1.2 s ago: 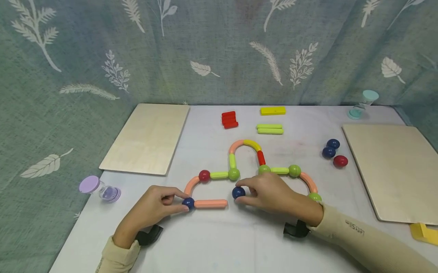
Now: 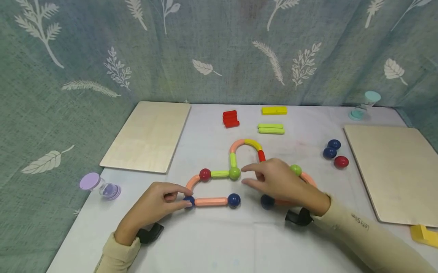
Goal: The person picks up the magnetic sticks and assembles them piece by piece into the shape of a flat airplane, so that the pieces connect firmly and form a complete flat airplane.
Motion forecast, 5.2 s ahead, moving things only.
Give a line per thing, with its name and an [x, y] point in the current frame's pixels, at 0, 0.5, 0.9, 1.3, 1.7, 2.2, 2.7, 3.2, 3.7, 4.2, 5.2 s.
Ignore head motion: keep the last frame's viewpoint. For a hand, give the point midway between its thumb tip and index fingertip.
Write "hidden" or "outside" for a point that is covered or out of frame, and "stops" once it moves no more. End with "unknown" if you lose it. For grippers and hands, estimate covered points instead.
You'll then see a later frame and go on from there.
short red magnetic stick: [233, 124] [233, 124] [231, 125] [234, 129] [237, 133] [242, 161] [238, 188] [233, 192] [233, 188] stops
left hand: [183, 201] [223, 199] [226, 202] [226, 203] [225, 203] [225, 202] [226, 206] [225, 208] [209, 192] [181, 182] [206, 189]
right hand: [234, 177] [235, 126] [225, 125] [226, 130] [229, 136] [233, 163] [230, 186] [224, 191] [228, 183] [223, 205] [252, 196]

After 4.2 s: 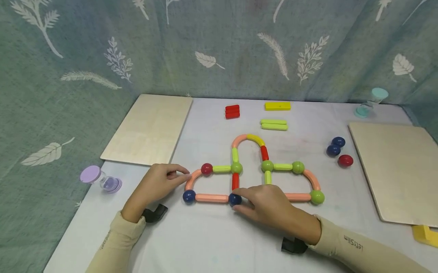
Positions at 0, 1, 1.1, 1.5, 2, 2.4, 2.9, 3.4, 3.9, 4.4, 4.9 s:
magnetic stick airplane assembly: [237, 168] [237, 168] [238, 164] [238, 165] [230, 156] stops
blue magnetic ball: [235, 199] [234, 195] [234, 195] [236, 196] [230, 185] [225, 188] stops
short red magnetic stick: [235, 182] [235, 182] [236, 179] [237, 178] [230, 169] [227, 172] stops
left hand: [182, 178] [208, 185] [220, 194] [229, 195] [223, 187] [219, 188] stops
right hand: [225, 202] [254, 193] [260, 195] [262, 196] [257, 195] [257, 194] [256, 192] [246, 167] [224, 154] stops

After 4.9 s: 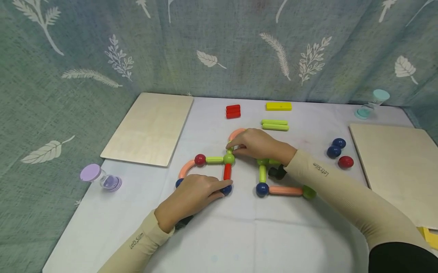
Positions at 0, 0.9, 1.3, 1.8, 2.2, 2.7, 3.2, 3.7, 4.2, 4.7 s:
long lime green magnetic stick: [275, 127] [275, 127] [275, 127] [275, 127] [275, 127] [275, 127] [275, 128] [280, 136] [276, 142] [248, 209]
right hand: [222, 152] [241, 146] [265, 165] [257, 189] [253, 192] [257, 178] [268, 129] [272, 137] [267, 147] [243, 212]

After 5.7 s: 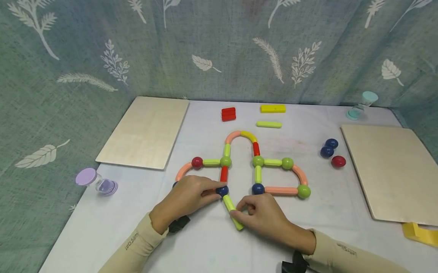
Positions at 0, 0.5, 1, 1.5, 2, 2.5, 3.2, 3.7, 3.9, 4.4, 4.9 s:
long lime green magnetic stick: [269, 124] [269, 124] [269, 124] [268, 125] [264, 143] [246, 210] [250, 215] stops
left hand: [215, 192] [215, 193] [215, 192] [215, 191] [215, 191] [215, 192] [215, 192] [215, 193] [216, 194] [222, 221] [225, 228]
right hand: [226, 213] [230, 196] [262, 127] [263, 126] [258, 145] [242, 204] [243, 211] [253, 190] [290, 163] [332, 163] [328, 165]

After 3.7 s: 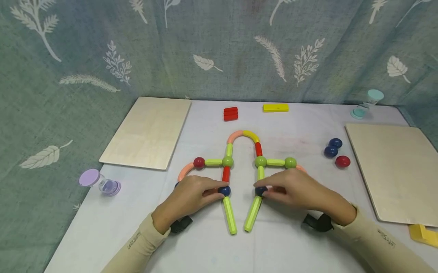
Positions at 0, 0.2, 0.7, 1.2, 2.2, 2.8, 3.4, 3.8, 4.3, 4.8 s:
magnetic stick airplane assembly: [228, 162] [228, 162] [228, 162] [228, 162] [228, 162] [228, 162] [228, 162] [226, 158] [227, 151] [228, 146]
blue magnetic ball: [224, 190] [225, 190] [223, 189] [223, 189] [223, 189] [223, 189] [223, 189] [222, 187] [224, 178] [226, 172]
short red magnetic stick: [226, 174] [226, 174] [226, 174] [226, 174] [226, 174] [226, 174] [226, 174] [224, 171] [225, 164] [227, 158]
long lime green magnetic stick: [230, 215] [230, 215] [230, 215] [230, 215] [231, 215] [228, 212] [228, 211] [229, 209] [232, 200] [234, 192]
long lime green magnetic stick: [253, 214] [253, 214] [253, 214] [253, 214] [253, 214] [253, 214] [253, 212] [251, 211] [253, 201] [255, 193]
red magnetic ball: [343, 162] [343, 161] [342, 161] [339, 162] [240, 241] [234, 238] [234, 237] [234, 235] [240, 222] [246, 213]
left hand: [217, 193] [217, 194] [224, 221] [227, 228] [226, 226] [225, 224] [227, 238] [228, 235] [232, 223] [235, 214]
right hand: [255, 190] [292, 162] [336, 163] [332, 164] [236, 240] [230, 239] [240, 225] [242, 218] [244, 208] [246, 200]

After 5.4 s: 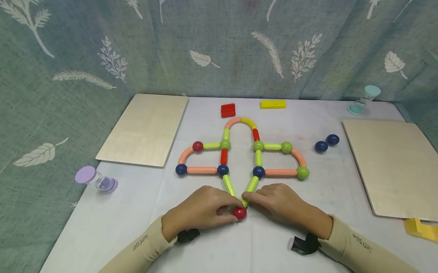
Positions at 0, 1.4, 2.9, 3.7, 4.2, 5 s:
blue magnetic ball: [223, 171] [225, 161] stops
short red magnetic stick: [224, 157] [226, 148] stops
long lime green magnetic stick: [231, 190] [233, 180] stops
long lime green magnetic stick: [250, 191] [252, 180] [248, 182] stops
red magnetic ball: [240, 212] [242, 200] stops
short red magnetic stick: [229, 114] [229, 114] [229, 114] [225, 111] [226, 110] [253, 174]
left hand: [232, 213] [234, 201] [229, 199] stops
right hand: [240, 200] [239, 195] [249, 115] [219, 117] [218, 115] [244, 175]

